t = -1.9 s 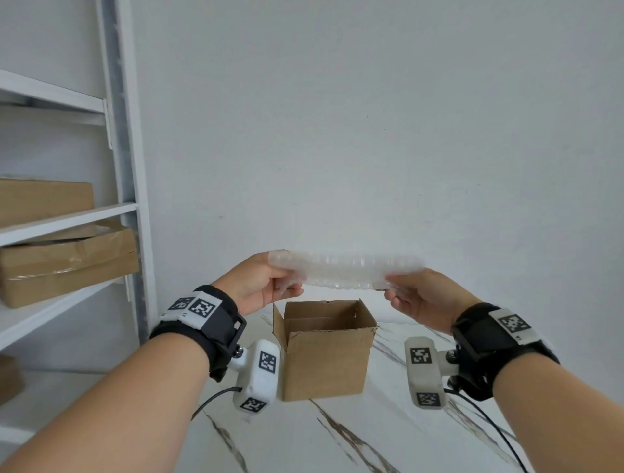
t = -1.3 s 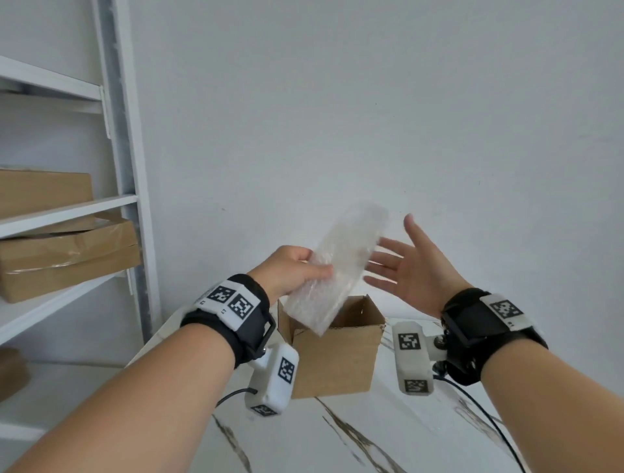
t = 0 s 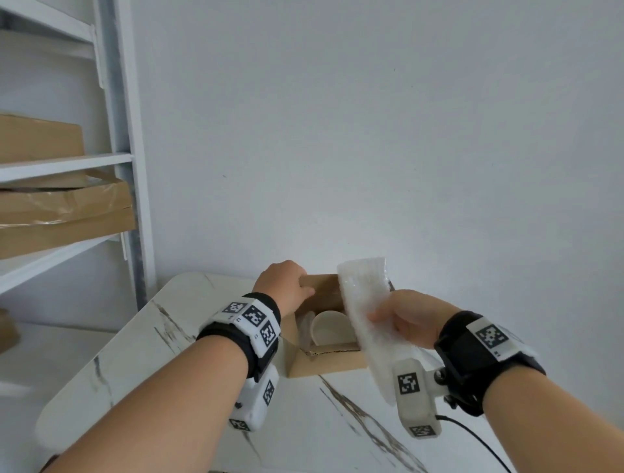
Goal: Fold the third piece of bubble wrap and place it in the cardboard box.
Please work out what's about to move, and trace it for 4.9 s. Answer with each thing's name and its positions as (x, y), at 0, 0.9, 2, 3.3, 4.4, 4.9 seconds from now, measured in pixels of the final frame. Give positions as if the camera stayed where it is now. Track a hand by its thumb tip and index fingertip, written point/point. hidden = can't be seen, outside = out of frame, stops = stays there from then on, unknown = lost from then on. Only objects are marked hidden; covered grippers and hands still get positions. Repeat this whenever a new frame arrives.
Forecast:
small cardboard box: (327, 336) (338, 338) (335, 342) (334, 319) (328, 312) (319, 312)
clear bubble wrap sheet: (374, 322) (334, 328) (335, 340) (325, 328) (324, 323) (321, 315)
left hand: (313, 288)/(297, 295) (318, 292)/(295, 300) (319, 288)/(296, 297) (317, 280)/(299, 287) (313, 277)/(303, 284) (303, 278)/(293, 283)
right hand: (371, 322)/(358, 318) (341, 320)/(352, 324) (340, 343)/(334, 305) (399, 331)/(408, 411) (335, 307)/(325, 300) (328, 254)/(362, 239)

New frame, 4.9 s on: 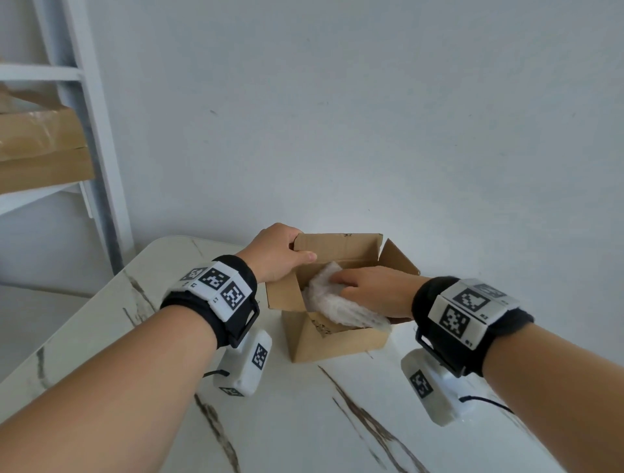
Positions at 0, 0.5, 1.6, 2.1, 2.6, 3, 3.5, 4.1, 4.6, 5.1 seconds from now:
small cardboard box: (338, 304) (337, 307) (338, 308) (341, 308) (354, 312) (360, 348) (359, 347) (356, 345) (362, 343) (361, 348)
clear bubble wrap sheet: (336, 302) (341, 297) (341, 302) (344, 312) (350, 327) (356, 345) (341, 340) (324, 321) (341, 333) (339, 330)
left hand: (315, 254)/(302, 260) (315, 251)/(300, 257) (316, 251)/(302, 257) (317, 252)/(302, 258) (323, 278)/(299, 234) (325, 303)/(320, 259) (314, 301)/(323, 256) (310, 298)/(320, 257) (315, 297)/(322, 258) (315, 292)/(327, 260)
right hand: (351, 225)/(396, 208) (317, 275)/(327, 287) (322, 283)/(328, 289) unknown

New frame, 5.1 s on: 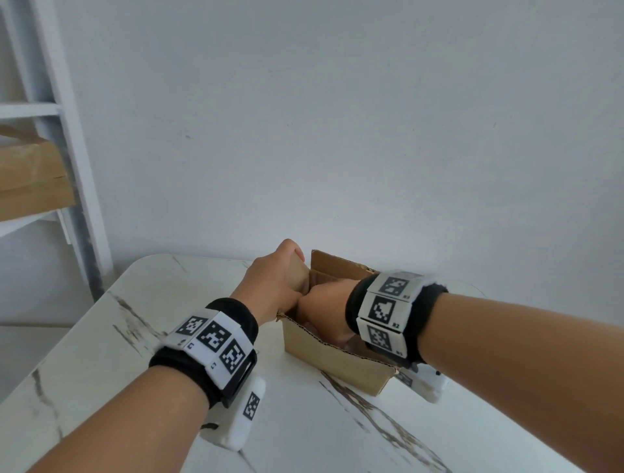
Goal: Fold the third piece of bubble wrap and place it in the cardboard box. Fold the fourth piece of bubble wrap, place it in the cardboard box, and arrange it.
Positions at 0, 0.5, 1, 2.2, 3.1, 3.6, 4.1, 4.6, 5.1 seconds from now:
small cardboard box: (339, 334) (341, 336) (343, 335) (352, 335) (349, 332) (350, 328) (354, 313) (352, 311) (353, 319)
clear bubble wrap sheet: (319, 318) (317, 316) (317, 312) (320, 318) (318, 315) (330, 305) (330, 288) stops
left hand: (295, 289)/(303, 260) (298, 294)/(303, 262) (298, 294)/(304, 260) (295, 294)/(296, 263) (291, 294)/(294, 265) (287, 297)/(286, 269) (283, 282)/(280, 263) (280, 284)/(277, 264) (289, 239)/(262, 225)
right hand: (312, 328)/(303, 323) (335, 328)/(327, 336) (345, 326)/(348, 331) (345, 342)/(341, 345) (351, 329)/(347, 314) (357, 302)/(367, 312) (410, 298)/(405, 285) (380, 332)/(396, 309) (428, 297)/(424, 295)

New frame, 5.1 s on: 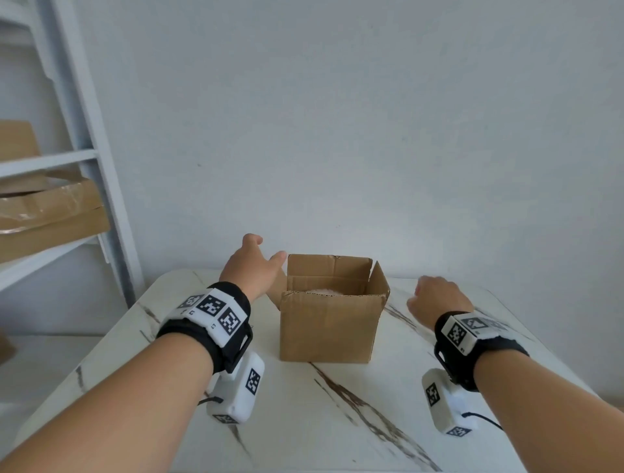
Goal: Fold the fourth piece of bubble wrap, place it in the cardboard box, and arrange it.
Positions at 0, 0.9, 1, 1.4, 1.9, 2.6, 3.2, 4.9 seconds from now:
clear bubble wrap sheet: hidden (342, 207) (332, 216) (348, 225) (351, 214) (325, 227) (322, 265) (339, 287)
left hand: (282, 249)/(260, 237) (320, 203)/(289, 182) (324, 206)/(297, 189) (337, 216)/(346, 213) (347, 189)/(319, 188) (289, 199)/(256, 172) (302, 293)/(297, 285) unknown
right hand: (421, 298)/(418, 297) (396, 166)/(359, 180) (365, 178)/(349, 182) (365, 178)/(364, 200) (375, 159)/(381, 181) (369, 213)/(345, 217) (344, 276)/(343, 273) (343, 304)/(340, 288)

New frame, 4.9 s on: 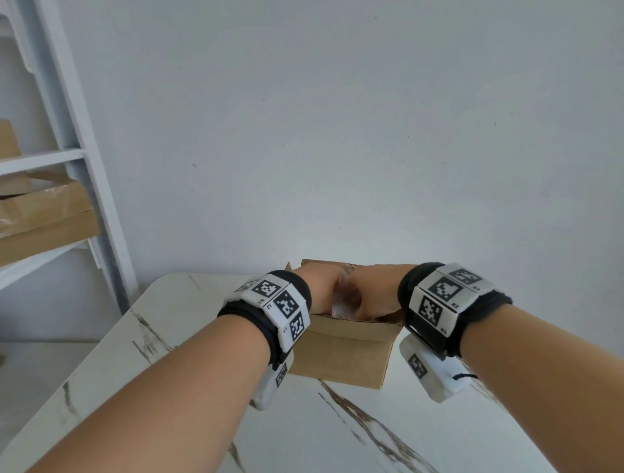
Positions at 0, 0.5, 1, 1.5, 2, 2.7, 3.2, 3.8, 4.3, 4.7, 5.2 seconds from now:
clear bubble wrap sheet: (344, 295) (338, 302) (337, 305) (337, 314) (335, 320) (325, 317) stops
right hand: (349, 314)/(344, 296) (349, 309)/(346, 302) (350, 306)/(352, 302) (351, 321)/(348, 304) (348, 325)/(343, 312) (343, 325)/(337, 315) (326, 323)/(312, 299) (331, 332)/(322, 310) (361, 343)/(343, 353) (358, 343)/(357, 338) (352, 342)/(334, 353)

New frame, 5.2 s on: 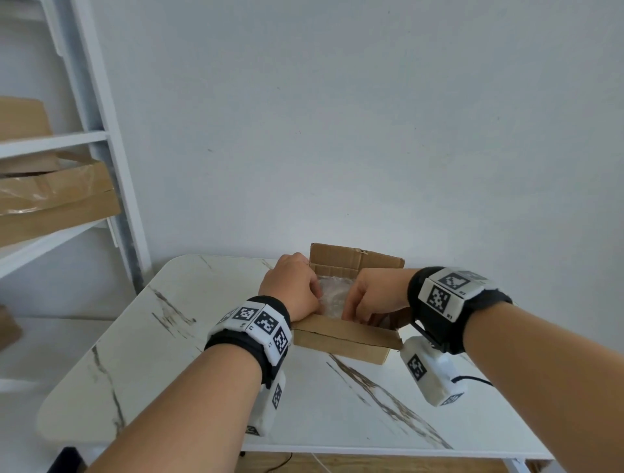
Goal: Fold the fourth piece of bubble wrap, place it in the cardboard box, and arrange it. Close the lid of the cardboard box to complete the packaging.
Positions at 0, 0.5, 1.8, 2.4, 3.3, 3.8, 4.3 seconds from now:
clear bubble wrap sheet: (334, 295) (335, 298) (347, 285) (347, 285) (347, 285) (347, 285) hidden
left hand: (318, 302)/(322, 300) (321, 303)/(323, 300) (304, 257)/(308, 262) (304, 274)/(322, 275) (325, 280)/(306, 258) (325, 284)/(314, 258) (310, 276)/(312, 269)
right hand: (360, 314)/(342, 324) (359, 313)/(361, 307) (405, 260)/(402, 257) (371, 262)/(367, 284) (371, 294)/(377, 281) (374, 292)/(381, 258) (378, 287)/(367, 280)

